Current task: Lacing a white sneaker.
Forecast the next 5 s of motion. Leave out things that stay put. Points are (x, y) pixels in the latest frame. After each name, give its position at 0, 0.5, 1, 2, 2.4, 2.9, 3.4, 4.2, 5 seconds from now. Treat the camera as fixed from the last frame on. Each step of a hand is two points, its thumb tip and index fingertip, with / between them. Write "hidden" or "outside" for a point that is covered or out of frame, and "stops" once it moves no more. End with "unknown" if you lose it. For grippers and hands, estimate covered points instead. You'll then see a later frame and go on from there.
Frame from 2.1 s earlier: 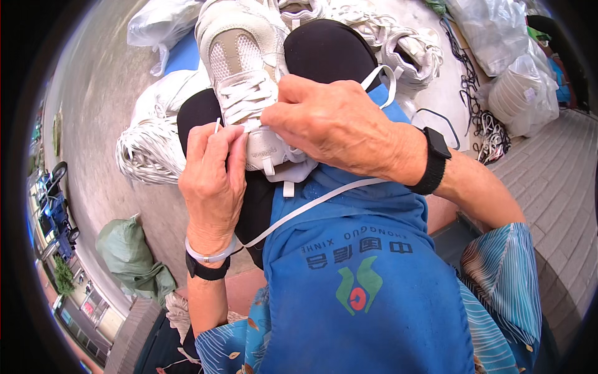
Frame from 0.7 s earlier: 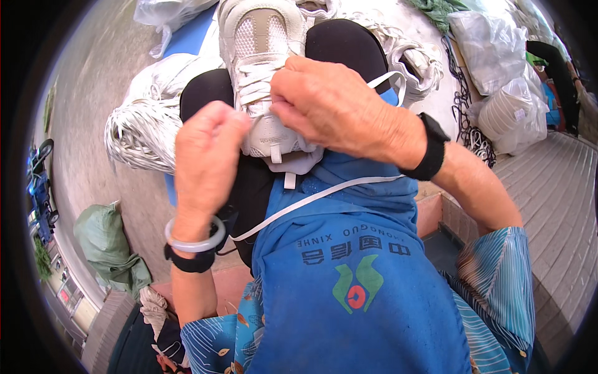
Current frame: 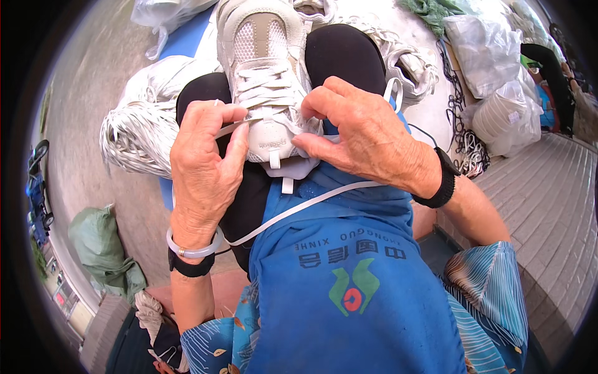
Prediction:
left hand: (240, 128)/(237, 114) (217, 138)/(217, 133) (200, 150)/(205, 132) (226, 129)/(220, 116) (229, 119)/(223, 109) (225, 125)/(221, 116) (248, 143)/(228, 115) (227, 132)/(233, 109) (297, 160)/(298, 149)
right hand: (302, 142)/(314, 115) (323, 144)/(322, 131) (396, 85)/(390, 79) (357, 148)/(350, 141) (328, 131)/(322, 121) (332, 110)/(331, 105) (318, 109)/(319, 106) (305, 119)/(310, 99) (320, 118)/(323, 114)

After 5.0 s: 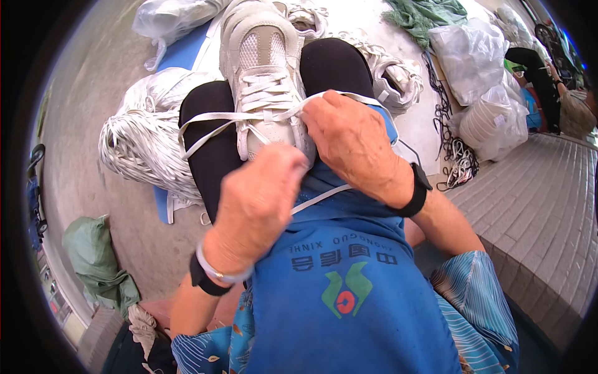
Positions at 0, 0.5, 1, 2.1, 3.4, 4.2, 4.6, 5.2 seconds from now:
left hand: (292, 160)/(293, 150) (281, 131)/(280, 120) (285, 131)/(282, 116) (333, 284)/(325, 275) (235, 118)/(232, 111) (217, 155)/(226, 154) (283, 175)/(286, 183) (278, 174)/(282, 202)
right hand: (313, 124)/(315, 120) (304, 146)/(304, 114) (304, 149)/(307, 129) (286, 198)/(258, 174) (292, 283)/(289, 274) (265, 289)/(260, 281) (259, 284)/(250, 274) (262, 283)/(262, 277)

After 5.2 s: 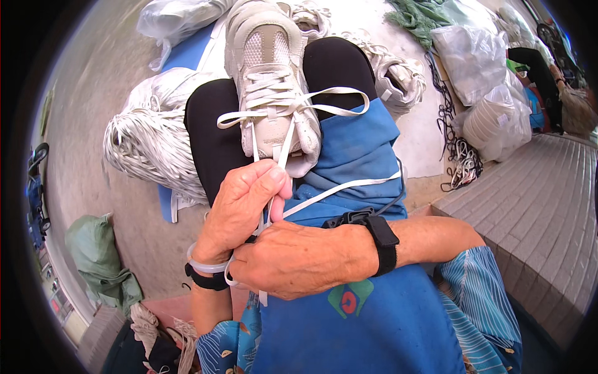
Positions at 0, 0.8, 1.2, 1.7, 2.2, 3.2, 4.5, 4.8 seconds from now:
white shoelace: (273, 110) (272, 113) (276, 112) (268, 120) (271, 123) stops
left hand: (280, 169)/(284, 197) (267, 175)/(282, 199) (270, 284)/(285, 293) outside outside (86, 263)/(86, 258) (198, 143)/(194, 116) (210, 133)/(217, 128)
right hand: (264, 279)/(263, 273) (273, 317)/(262, 304) (316, 211)/(299, 204) (268, 210)/(244, 190) (280, 183)/(274, 186) (381, 114)/(381, 139) (370, 145)/(365, 136) (347, 155)/(348, 150)

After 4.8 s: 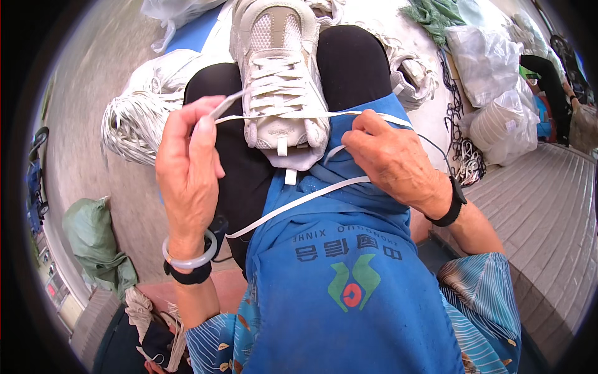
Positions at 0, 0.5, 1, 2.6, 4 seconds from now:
left hand: (212, 120)/(219, 114) (233, 122)/(230, 132) (226, 147)/(231, 136) (241, 111)/(239, 111) (244, 125)/(255, 104)
right hand: (356, 150)/(358, 145) (341, 135)/(347, 134) (353, 135)/(352, 130) (333, 112)/(332, 108) (327, 121)/(334, 113)

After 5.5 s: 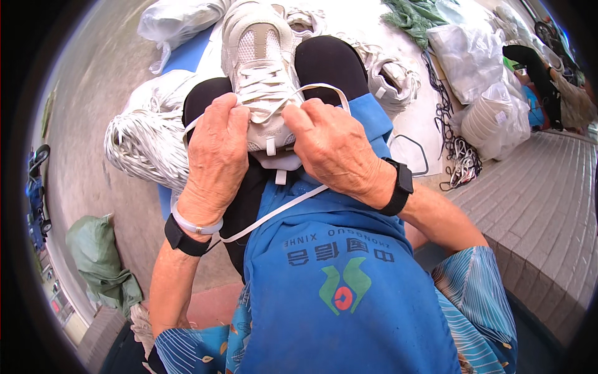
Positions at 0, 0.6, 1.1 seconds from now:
white shoelace: (266, 112) (258, 111) (243, 120)
left hand: (241, 124)/(246, 111) (233, 152)/(229, 144) (299, 320)/(293, 323)
right hand: (298, 138)/(294, 117) (266, 162)/(271, 156) (298, 256)/(305, 236)

